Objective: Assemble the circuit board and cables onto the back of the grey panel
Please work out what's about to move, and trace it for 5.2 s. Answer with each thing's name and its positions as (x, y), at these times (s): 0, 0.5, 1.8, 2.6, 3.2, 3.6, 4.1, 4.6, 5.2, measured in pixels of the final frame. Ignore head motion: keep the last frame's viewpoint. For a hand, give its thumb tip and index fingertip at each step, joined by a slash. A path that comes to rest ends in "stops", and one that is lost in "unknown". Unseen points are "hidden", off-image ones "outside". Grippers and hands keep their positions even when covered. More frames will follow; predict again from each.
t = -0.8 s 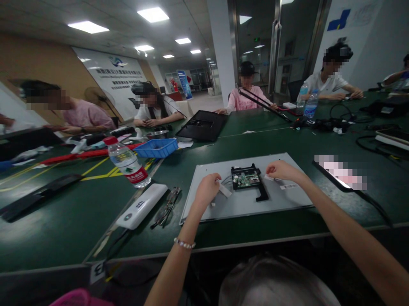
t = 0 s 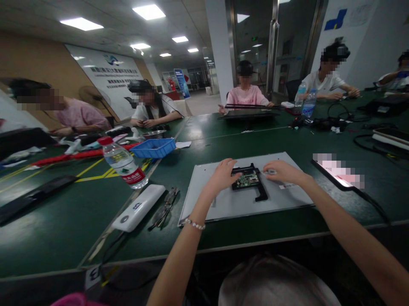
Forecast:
long white tape strip: (217, 180) (214, 177) hidden hidden (217, 178) (212, 181) (212, 180) (210, 180) (207, 181)
left hand: (239, 174)/(238, 162) (250, 182)/(247, 171) (237, 163)/(240, 163) (237, 163)/(240, 159) (210, 177)/(216, 172) (208, 174)/(214, 170) (212, 171)/(214, 167) (227, 170)/(226, 163) (246, 180)/(238, 163)
right hand: (267, 176)/(263, 174) (261, 165)/(259, 165) (255, 161)/(252, 162) (270, 165)/(264, 166) (264, 168)/(259, 163) (265, 168)/(261, 165) (264, 168)/(261, 168) (267, 169)/(264, 168) (245, 168)/(243, 167)

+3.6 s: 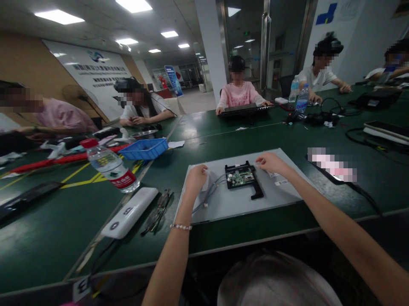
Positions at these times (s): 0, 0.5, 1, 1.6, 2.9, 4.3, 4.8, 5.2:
short white tape strip: (259, 166) (259, 167) (261, 169) hidden hidden (263, 171) (267, 174) (265, 175)
left hand: (202, 175)/(208, 170) (206, 172)/(208, 167) (222, 169)/(220, 163) (241, 179)/(232, 162) (240, 180)/(232, 162) (238, 178)/(238, 163) (245, 185)/(252, 177) (244, 185)/(251, 178)
right hand: (260, 166)/(256, 163) (259, 166)/(256, 166) (262, 166)/(259, 166) (239, 166)/(237, 166) (244, 164)/(242, 165) (264, 170)/(259, 170) (267, 168)/(263, 167) (266, 173)/(264, 174)

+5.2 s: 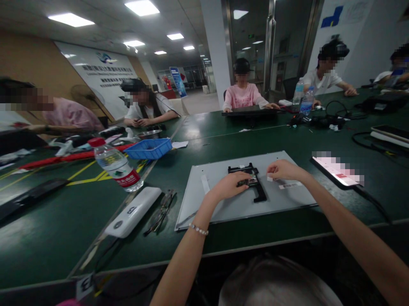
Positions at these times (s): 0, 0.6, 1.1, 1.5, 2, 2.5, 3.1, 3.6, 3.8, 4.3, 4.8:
short white tape strip: (270, 178) (259, 176) (258, 178) (259, 178) hidden hidden hidden hidden (261, 178) stops
left hand: (248, 187)/(255, 180) (251, 186)/(255, 174) (253, 183)/(261, 179) (254, 184)/(262, 176) (255, 183)/(260, 181) (255, 184)/(261, 180) (257, 186)/(263, 179) (257, 186)/(264, 175) (243, 177)/(245, 165) (207, 181)/(208, 173) (202, 174)/(204, 174)
right hand: (270, 176)/(269, 176) (261, 174)/(259, 173) (259, 180)/(258, 177) (259, 175)/(259, 173) (260, 177)/(258, 177) (262, 178)/(259, 177) (263, 180)/(260, 178) (263, 177)/(260, 177) (263, 175)/(260, 176) (262, 171)/(260, 172) (252, 174)/(246, 173)

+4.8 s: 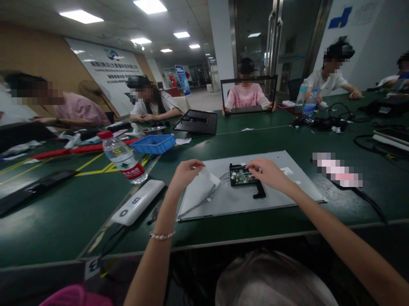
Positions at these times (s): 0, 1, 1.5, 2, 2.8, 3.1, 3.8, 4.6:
long white tape strip: (213, 178) (214, 186) (215, 190) (215, 189) (216, 188) (216, 187) (211, 177) (211, 175)
left hand: (204, 169)/(206, 169) (216, 190)/(217, 184) (217, 190)/(216, 183) (217, 189)/(215, 185) (211, 185)/(210, 175) (211, 183)/(209, 170) (207, 171)/(211, 172) (242, 162)/(242, 165)
right hand: (252, 170)/(246, 169) (218, 226)/(217, 199) (218, 228)/(218, 203) (219, 217)/(219, 203) (250, 183)/(244, 176) (263, 173)/(260, 169) (268, 171)/(266, 172) (268, 168)/(266, 169)

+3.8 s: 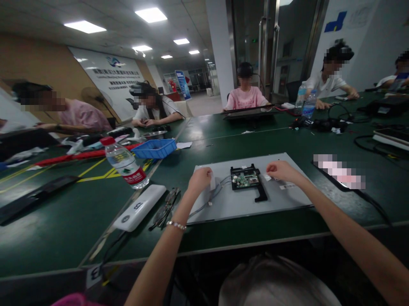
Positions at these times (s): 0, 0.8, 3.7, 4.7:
left hand: (208, 175)/(212, 175) (243, 165)/(243, 168) (282, 252)/(290, 217) (239, 174)/(235, 165)
right hand: (269, 173)/(267, 174) (268, 171)/(267, 171) (269, 174)/(267, 171) (248, 167)/(246, 167)

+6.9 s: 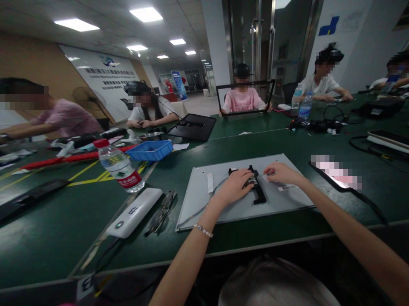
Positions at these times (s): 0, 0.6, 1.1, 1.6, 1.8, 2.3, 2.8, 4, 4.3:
left hand: (253, 185)/(256, 175) (253, 185)/(256, 177) (254, 187)/(259, 177) (254, 188)/(259, 176) (254, 188)/(260, 178) (254, 187)/(261, 181) (254, 187)/(262, 180) (254, 187)/(261, 182) (252, 185)/(260, 177)
right hand: (268, 178)/(265, 175) (261, 176)/(255, 172) (261, 178)/(256, 171) (261, 180)/(256, 174) (262, 180)/(257, 174) (264, 180)/(258, 175) (264, 181)/(260, 177) stops

